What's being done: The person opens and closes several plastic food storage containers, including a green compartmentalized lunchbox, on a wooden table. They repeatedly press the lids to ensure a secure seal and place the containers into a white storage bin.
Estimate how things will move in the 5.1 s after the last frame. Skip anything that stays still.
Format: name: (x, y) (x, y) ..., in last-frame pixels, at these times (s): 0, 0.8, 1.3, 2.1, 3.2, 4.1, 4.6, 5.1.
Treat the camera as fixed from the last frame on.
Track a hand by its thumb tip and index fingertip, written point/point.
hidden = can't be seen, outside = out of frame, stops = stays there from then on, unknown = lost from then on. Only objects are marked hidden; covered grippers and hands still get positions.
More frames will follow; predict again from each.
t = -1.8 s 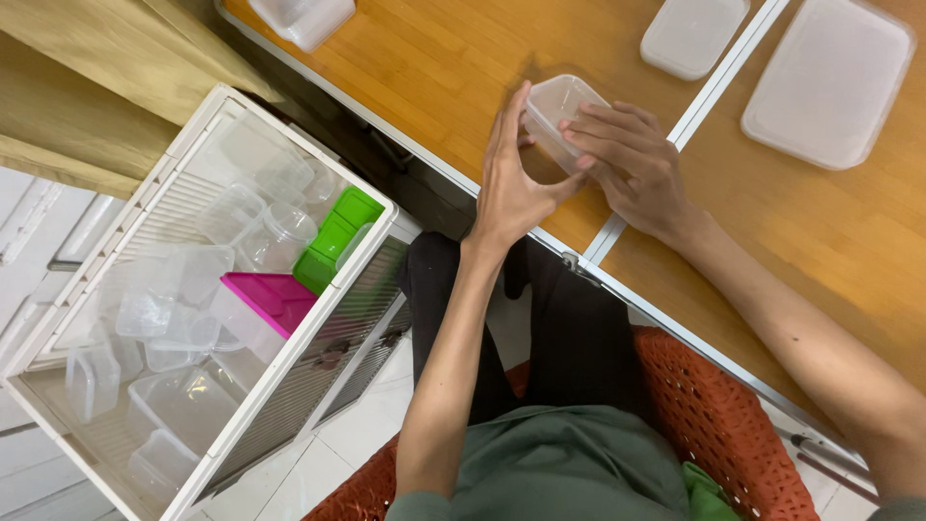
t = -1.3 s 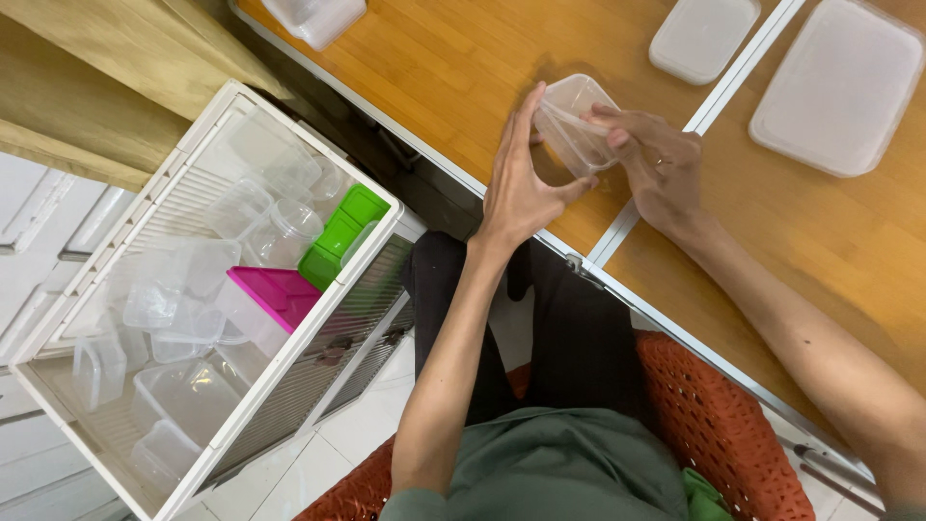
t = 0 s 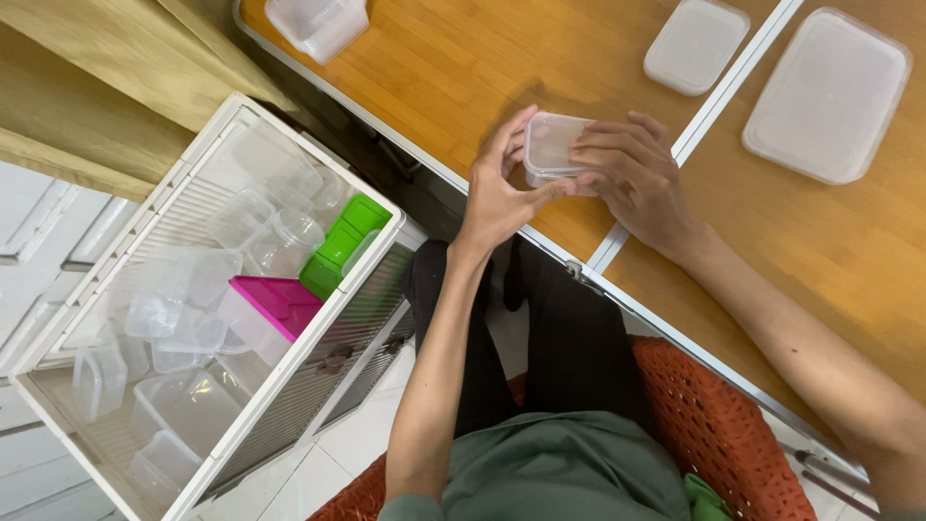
small clear plastic container: (567, 153) (580, 154) (588, 152) (580, 153) (589, 158) (587, 161) stops
small clear plastic lid: (572, 143) (582, 144) (590, 127) (585, 130) (599, 136) (604, 124) (600, 114) (597, 98)
left hand: (576, 195)/(534, 109) (577, 194)/(543, 113) (591, 185)/(546, 109) (580, 195)/(545, 103) (577, 205)/(551, 109) (572, 205)/(547, 111) (566, 202)/(538, 104) (556, 202)/(537, 105)
right hand: (576, 180)/(578, 161) (569, 191)/(569, 164) (594, 143)/(593, 136) (589, 155)/(598, 125) (607, 170)/(601, 129) (616, 133)/(612, 117) (625, 132)/(619, 123) (619, 124)/(614, 106)

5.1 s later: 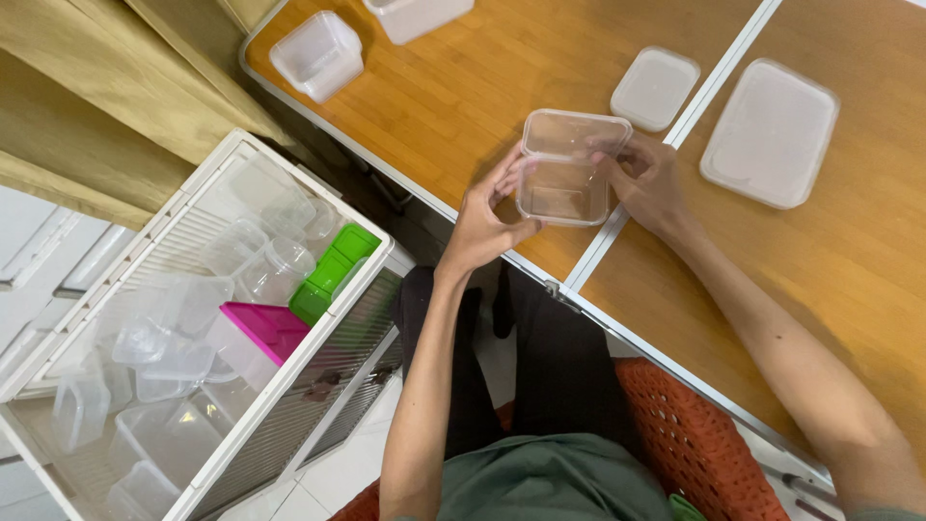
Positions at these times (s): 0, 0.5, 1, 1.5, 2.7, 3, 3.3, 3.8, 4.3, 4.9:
small clear plastic container: (563, 191) (556, 189) (545, 181) (539, 167) (528, 148) stops
small clear plastic lid: (576, 135) (565, 133) (593, 132) (613, 143) (599, 142) (673, 80) (659, 99) (674, 117) (672, 123) (669, 123)
left hand: (541, 227)/(522, 140) (536, 224)/(522, 141) (527, 212)/(517, 140) (524, 200)/(507, 132) (576, 189)/(582, 160) (660, 165)/(671, 113) (676, 141)/(644, 69) (679, 150)/(646, 81) (696, 149)/(652, 84) (690, 146)/(652, 81)
right hand: (597, 158)/(591, 142) (595, 162)/(595, 141) (628, 138)/(617, 137) (638, 128)/(626, 138) (641, 133)/(634, 103) (728, 60)/(720, 27) (710, 79)/(713, 58) (708, 89)/(708, 63) (708, 99)/(714, 73) (723, 91)/(714, 54)

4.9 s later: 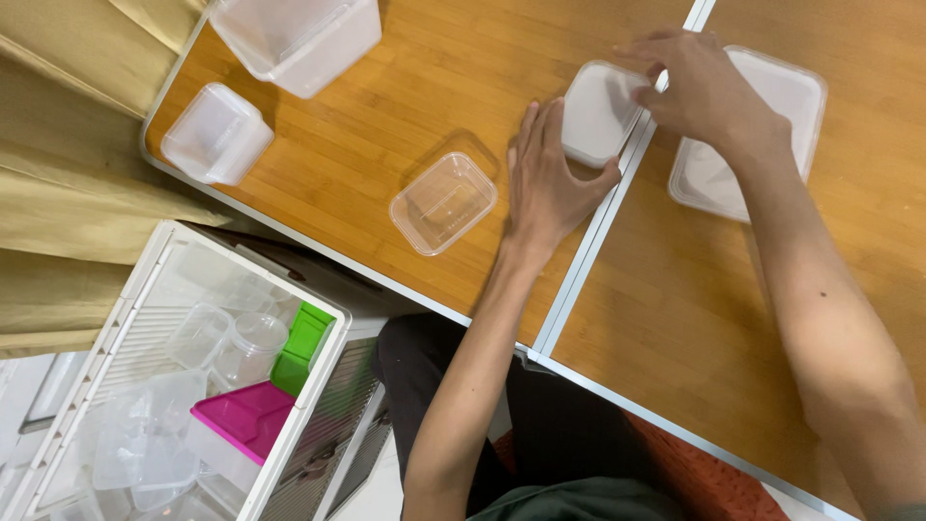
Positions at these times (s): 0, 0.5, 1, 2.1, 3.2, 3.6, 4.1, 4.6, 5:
small clear plastic container: (443, 203) (443, 203) (441, 199) (180, 159) (193, 148) (190, 147) (200, 163) stops
small clear plastic lid: (603, 111) (598, 108) (561, 130) (587, 109) stops
green-lidded lunchbox with sticker: (301, 346) (301, 346) (301, 346) (301, 346) (301, 346) (301, 346) (301, 346) (332, 337) (326, 347)
left hand: (612, 163)/(558, 98) (607, 164)/(542, 86) (458, 210)/(430, 171) (184, 211)/(108, 191) (192, 179)/(151, 163) (183, 175)/(154, 167) (207, 336)/(210, 324) (248, 359)/(235, 347) (242, 354)/(233, 344)
right hand: (638, 94)/(619, 54) (627, 103)/(617, 75) (534, 155)/(530, 131) (221, 146)/(214, 122) (219, 150)/(211, 124) (215, 139)/(199, 115) (218, 317)/(211, 313) (314, 345)/(315, 323) (302, 327)/(302, 315)

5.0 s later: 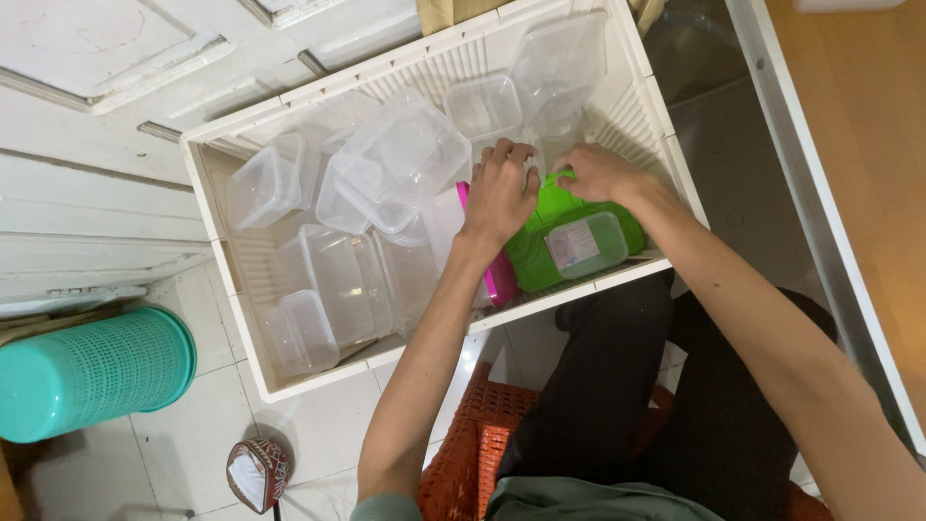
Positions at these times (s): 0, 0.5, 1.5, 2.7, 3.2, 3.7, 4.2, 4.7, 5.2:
green-lidded lunchbox with sticker: (567, 232) (571, 230) (576, 180) outside outside outside outside outside outside
left hand: (531, 175)/(531, 155) (518, 164)/(524, 151) (508, 141)/(484, 99) (874, 238)/(814, 144) outside/(870, 199) outside/(900, 277) (923, 411)/outside outside outside
right hand: (554, 187)/(552, 172) (565, 200)/(569, 169) (636, 121)/(640, 118) outside outside outside outside outside outside

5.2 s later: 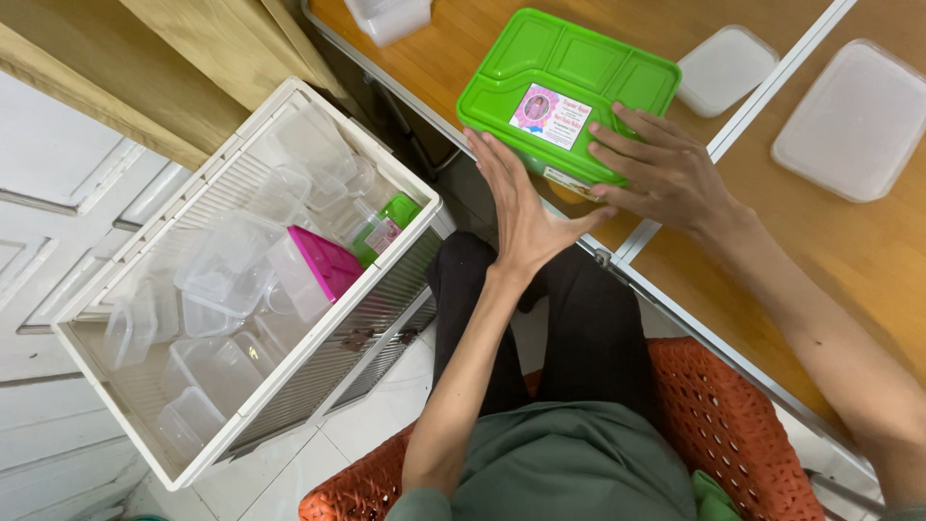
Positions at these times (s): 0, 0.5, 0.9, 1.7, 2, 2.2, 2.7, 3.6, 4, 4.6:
green-lidded lunchbox with sticker: (569, 101) (582, 84) (579, 86) (580, 89) stops
left hand: (613, 213)/(485, 135) (596, 191)/(496, 122) (629, 192)/(507, 111) (605, 187)/(511, 114) (595, 196)/(508, 113) (586, 199)/(511, 111) (593, 193)/(506, 101) (586, 198)/(503, 107) (585, 197)/(504, 106) (583, 189)/(497, 105)
right hand: (596, 196)/(595, 151) (634, 134)/(630, 103) (618, 144)/(618, 109) (589, 197)/(586, 149) (607, 199)/(598, 141) (614, 196)/(606, 134) (613, 183)/(604, 147) (604, 182)/(606, 152) (604, 180)/(608, 155) (580, 191)/(580, 160)

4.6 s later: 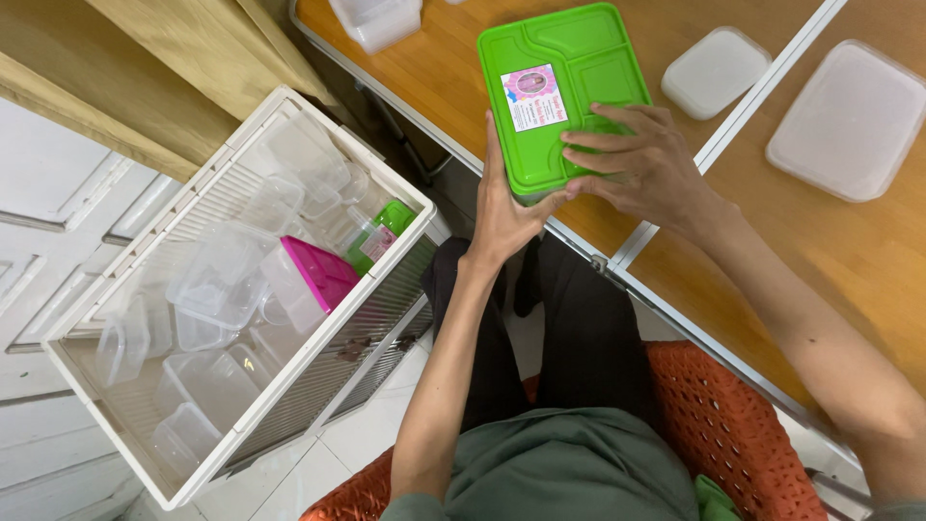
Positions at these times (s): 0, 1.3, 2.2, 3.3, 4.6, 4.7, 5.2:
green-lidded lunchbox with sticker: (567, 98) (569, 101) (577, 92) (589, 92) (589, 85) stops
left hand: (576, 193)/(488, 110) (578, 198)/(491, 106) (573, 200)/(542, 142) (596, 204)/(522, 89) (596, 196)/(510, 97) (595, 197)/(511, 97) (588, 196)/(516, 102)
right hand: (572, 195)/(572, 164) (572, 193)/(573, 165) (593, 184)/(602, 148) (584, 174)/(581, 161) (577, 181)/(581, 133) (576, 185)/(580, 135) (575, 190)/(576, 150)

